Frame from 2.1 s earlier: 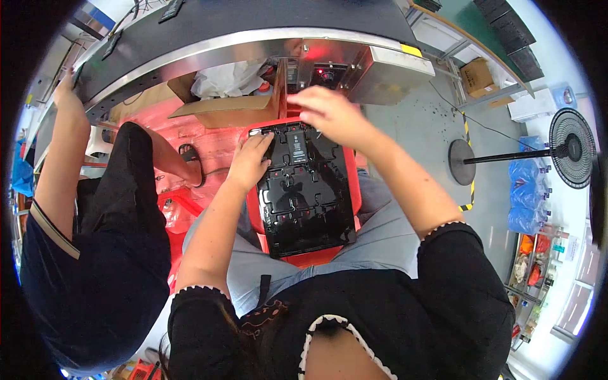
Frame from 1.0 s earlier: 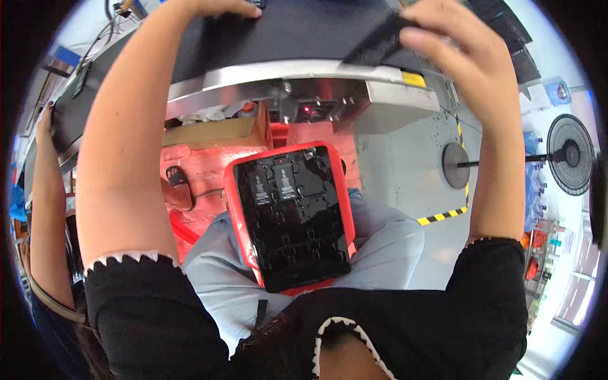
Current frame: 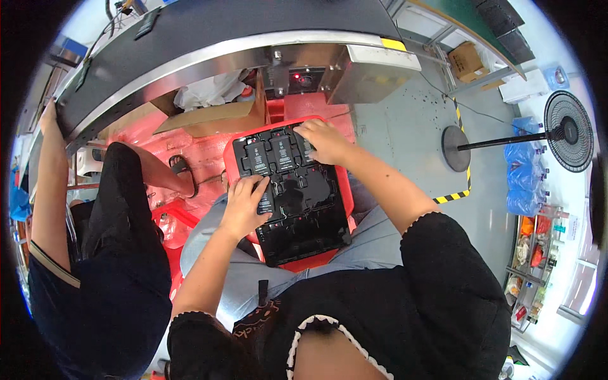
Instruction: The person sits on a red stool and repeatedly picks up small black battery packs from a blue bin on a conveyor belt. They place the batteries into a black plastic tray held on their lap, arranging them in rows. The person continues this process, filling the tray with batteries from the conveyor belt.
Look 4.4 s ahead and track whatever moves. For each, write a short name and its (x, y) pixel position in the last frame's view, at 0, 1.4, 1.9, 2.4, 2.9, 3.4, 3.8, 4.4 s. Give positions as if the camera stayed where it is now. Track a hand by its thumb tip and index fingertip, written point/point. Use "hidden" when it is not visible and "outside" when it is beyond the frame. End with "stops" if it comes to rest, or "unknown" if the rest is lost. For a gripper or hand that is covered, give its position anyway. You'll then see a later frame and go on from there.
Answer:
black battery pack: (147, 24) (374, 129) (320, 189) stops
black battery pack: (83, 74) hidden (297, 175) (295, 197) stops
black battery pack: hidden hidden hidden hidden outside outside (344, 155) (328, 229)
black battery pack: hidden hidden hidden hidden (177, 10) outside (277, 105) (302, 234)
left hand: (267, 217)/(269, 178) outside (301, 186)/(304, 135) (299, 214)/(293, 182) (317, 218)/(319, 189) outside (278, 135)/(265, 61) (306, 247)/(306, 223)
right hand: (311, 153)/(295, 131) (381, 129)/(370, 113) (323, 171)/(314, 154) (328, 165)/(318, 152) (354, 111)/(346, 94) outside (357, 142)/(352, 128) (392, 86)/(390, 71)

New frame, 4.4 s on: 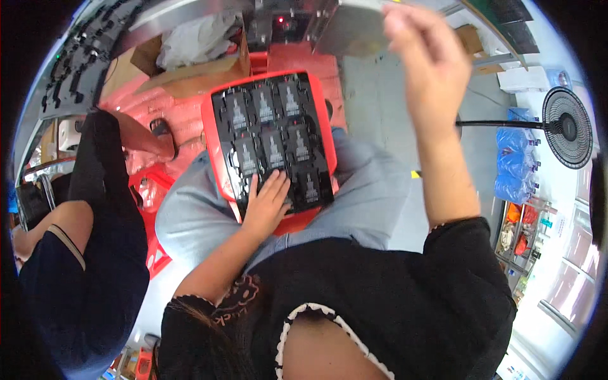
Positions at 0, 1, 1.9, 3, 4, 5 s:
black battery pack: hidden (361, 15) (260, 182) hidden hidden hidden
black plastic tray: (84, 57) hidden (252, 70) (273, 142) (273, 144) (279, 141)
left hand: (286, 207)/(287, 181) (204, 102)/(213, 95) (114, 72)/(135, 61) (236, 170)/(225, 164) (241, 202)/(236, 201) (220, 191)/(205, 177)
right hand: (389, 26)/(387, 12) outside (261, 178)/(252, 166) (312, 134)/(321, 120) (318, 177)/(332, 181) (323, 152)/(335, 133)

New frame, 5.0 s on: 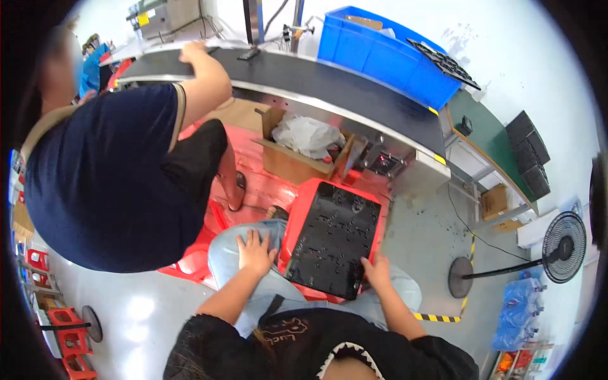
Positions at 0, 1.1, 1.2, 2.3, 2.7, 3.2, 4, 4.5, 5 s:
black battery pack: (249, 54) (249, 54) (318, 68) (328, 199) (328, 203) (328, 199) stops
black battery pack: hidden hidden hidden hidden (345, 78) (380, 86) (360, 215) stops
black battery pack: hidden hidden hidden hidden hidden (318, 64) (353, 84) (343, 204) (346, 206)
left hand: (274, 251)/(268, 235) (291, 226)/(287, 223) (290, 227)/(287, 224) (310, 214)/(305, 200) (327, 224)/(331, 209) (318, 70)/(326, 45) (349, 100)/(347, 68) (336, 219)/(350, 193) (340, 225)/(353, 202)
right hand: (361, 259)/(374, 250) (329, 63)/(332, 41) (323, 64)/(325, 42) (331, 182)/(344, 158) (374, 81)/(386, 57) (380, 91)/(383, 76) (360, 219)/(364, 204) (360, 234)/(376, 218) (397, 141)/(405, 128)

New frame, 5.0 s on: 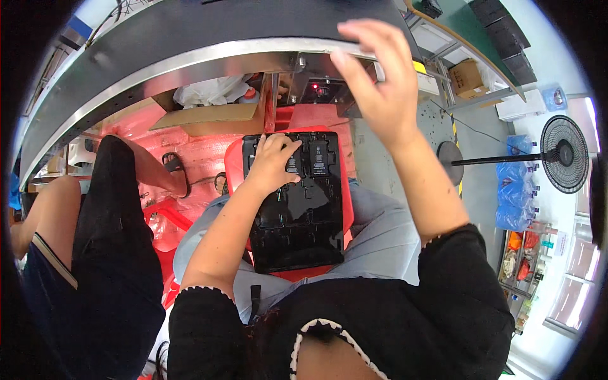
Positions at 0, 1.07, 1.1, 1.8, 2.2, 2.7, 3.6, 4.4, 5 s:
black battery pack: hidden (340, 37) (336, 66) (291, 209) (270, 194) (275, 195) (275, 205) (268, 208) (268, 208)
left hand: (295, 180)/(300, 143) (293, 158)/(295, 139) (293, 158)/(294, 140) (245, 177)/(233, 163) (264, 208)/(245, 186) (286, 226)/(275, 207) (241, 199)/(226, 195) (244, 200)/(234, 199) (238, 199)/(227, 197)
right hand: (334, 59)/(344, 31) (355, 17)/(354, 1) (359, 45)/(353, 25) (296, 198)/(290, 191) (278, 186)/(266, 173) (285, 189)/(279, 175) (283, 218)/(274, 203) outside outside

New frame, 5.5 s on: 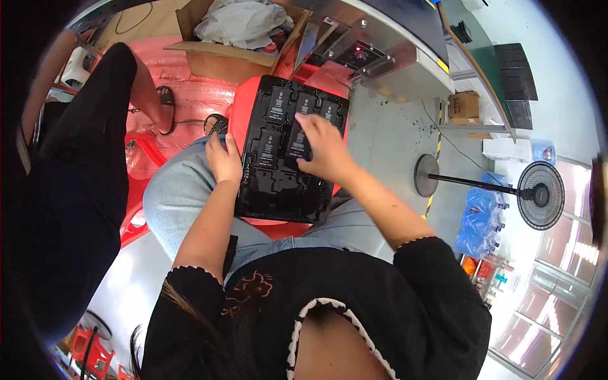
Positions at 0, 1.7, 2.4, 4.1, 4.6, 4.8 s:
black battery pack: (299, 141) (297, 154) stops
black battery pack: hidden hidden hidden (333, 188) (305, 200) (305, 200)
black battery pack: hidden hidden hidden (362, 51) (286, 197) (284, 196)
right hand: (301, 160)/(299, 114) (313, 152)/(310, 140) (323, 167)/(331, 151) (341, 187)/(337, 176) (308, 194)/(309, 181) (310, 208)/(310, 193)

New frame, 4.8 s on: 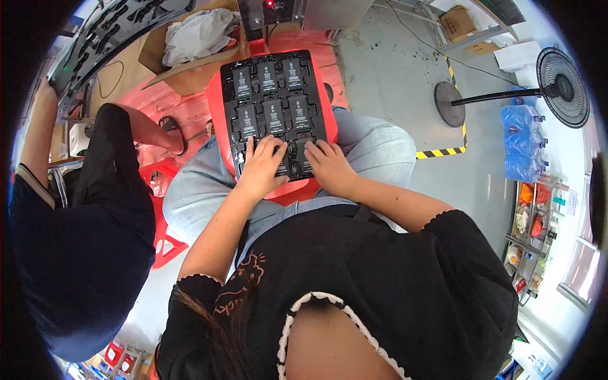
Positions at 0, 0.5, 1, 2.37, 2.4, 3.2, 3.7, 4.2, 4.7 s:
black plastic tray: (112, 33) (112, 33) (219, 7) (270, 116) (266, 116) (273, 120) stops
black battery pack: hidden hidden hidden outside outside (244, 30) (271, 72) (272, 81) (269, 81)
black battery pack: hidden hidden hidden outside outside (170, 6) (220, 22) (245, 84) (244, 86)
left hand: (283, 180)/(286, 144) (279, 144)/(271, 118) (162, 26)/(185, 21) (238, 126)/(227, 117) (234, 125)/(224, 116) outside (226, 43)/outside (249, 104)/(253, 68) (245, 96)/(243, 70)
right hand: (315, 165)/(309, 149) (320, 164)/(312, 150) (323, 163)/(318, 152) (268, 38)/(287, 42) outside/(251, 0) outside (276, 64)/(269, 55) (273, 73)/(266, 61) outside

